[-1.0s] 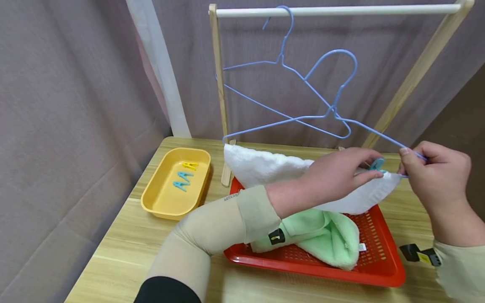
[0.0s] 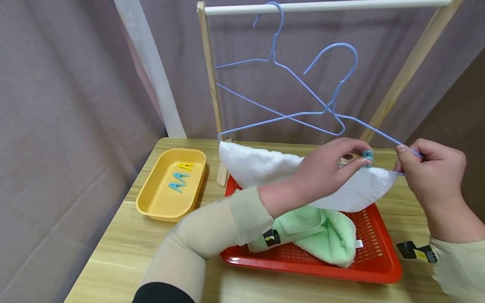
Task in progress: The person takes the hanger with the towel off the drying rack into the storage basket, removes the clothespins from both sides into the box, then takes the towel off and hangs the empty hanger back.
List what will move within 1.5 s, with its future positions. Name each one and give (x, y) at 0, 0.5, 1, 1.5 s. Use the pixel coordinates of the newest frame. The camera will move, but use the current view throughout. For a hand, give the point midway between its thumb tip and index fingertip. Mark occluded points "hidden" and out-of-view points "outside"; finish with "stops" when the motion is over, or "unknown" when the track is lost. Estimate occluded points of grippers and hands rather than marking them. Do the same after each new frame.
white towel: (296, 168) (323, 192) (326, 189) (317, 184)
teal clothespin: (368, 157) (362, 151) (346, 149) (318, 147)
left hand: (376, 159) (370, 151) (357, 149) (334, 146)

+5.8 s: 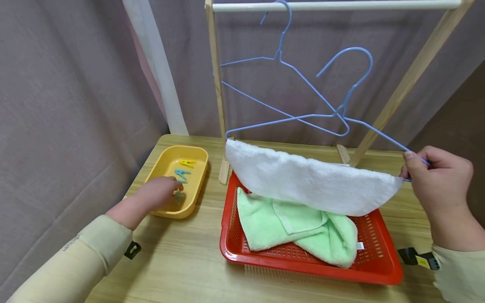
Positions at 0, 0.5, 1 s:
blue wire hanger: (339, 112) (341, 108) (345, 100)
left hand: (189, 194) (197, 181) (219, 167)
right hand: (417, 163) (422, 159) (429, 155)

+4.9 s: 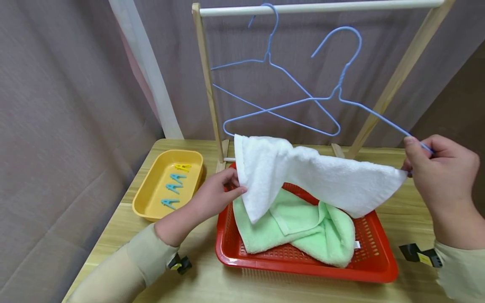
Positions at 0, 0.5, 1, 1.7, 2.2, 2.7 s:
left hand: (252, 187) (249, 190) (248, 192) (246, 194) (246, 187) (238, 153)

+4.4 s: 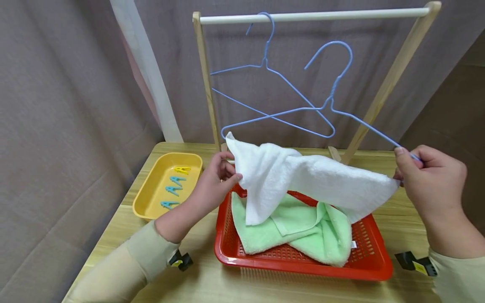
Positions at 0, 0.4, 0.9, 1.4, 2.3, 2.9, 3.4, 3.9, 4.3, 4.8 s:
blue wire hanger: (329, 104) (328, 102) (332, 99) (334, 97) (333, 97) (321, 102) (317, 103) (319, 101) (324, 99) (325, 98)
left hand: (247, 167) (248, 173) (250, 180) (245, 186) (233, 163) (239, 149) (240, 149) (244, 161) (247, 168) (251, 179)
right hand: (407, 161) (406, 161) (408, 160) (410, 159) (407, 162) (397, 164) (394, 163) (396, 164) stops

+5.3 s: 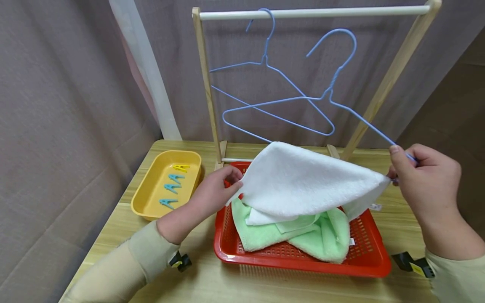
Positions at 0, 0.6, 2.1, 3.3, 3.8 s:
white towel: (306, 182) (306, 182) (305, 218) stops
left hand: (251, 182) (249, 184) (248, 177) (219, 145) (214, 136)

